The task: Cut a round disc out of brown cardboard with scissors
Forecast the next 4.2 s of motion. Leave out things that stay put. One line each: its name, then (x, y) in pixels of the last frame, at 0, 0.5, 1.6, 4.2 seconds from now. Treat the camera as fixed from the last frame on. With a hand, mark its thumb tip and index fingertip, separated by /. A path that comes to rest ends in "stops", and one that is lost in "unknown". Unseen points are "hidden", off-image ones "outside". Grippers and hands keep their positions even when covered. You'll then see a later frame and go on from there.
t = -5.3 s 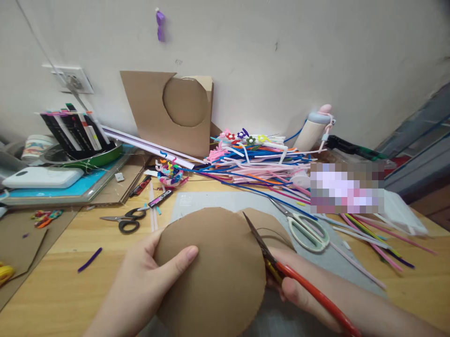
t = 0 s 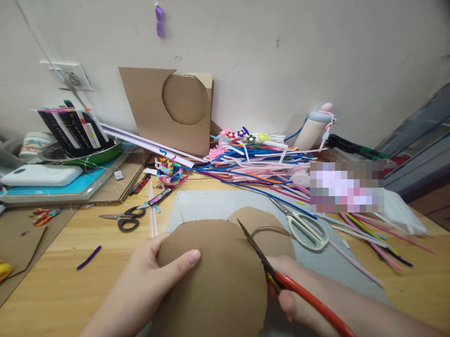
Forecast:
brown cardboard disc: (212, 283) (208, 282) (208, 270) (215, 287)
left hand: (205, 246)/(204, 241) (196, 238)/(197, 231) (202, 237)/(197, 234) (212, 265)/(212, 248)
right hand: (293, 312)/(252, 305) (261, 288)/(278, 295) unknown

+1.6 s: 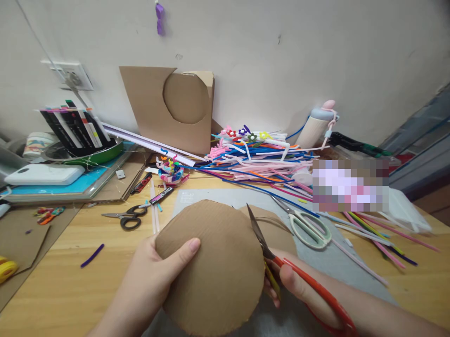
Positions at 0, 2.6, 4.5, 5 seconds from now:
brown cardboard disc: (210, 268) (217, 284) (215, 276) (216, 273)
left hand: (203, 234)/(199, 232) (213, 262)/(214, 246) (208, 244)/(206, 233) (205, 241)/(203, 229)

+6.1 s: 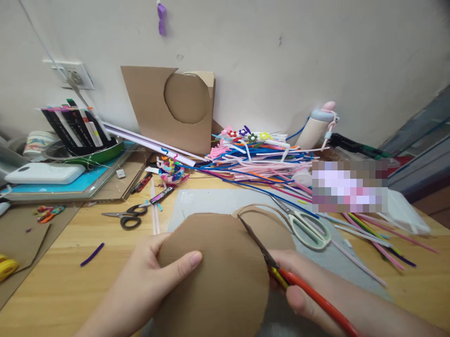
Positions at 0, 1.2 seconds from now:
brown cardboard disc: (214, 279) (220, 288)
left hand: (206, 251)/(206, 241) (214, 276)/(218, 260)
right hand: (292, 302)/(253, 292) (298, 308)/(231, 261)

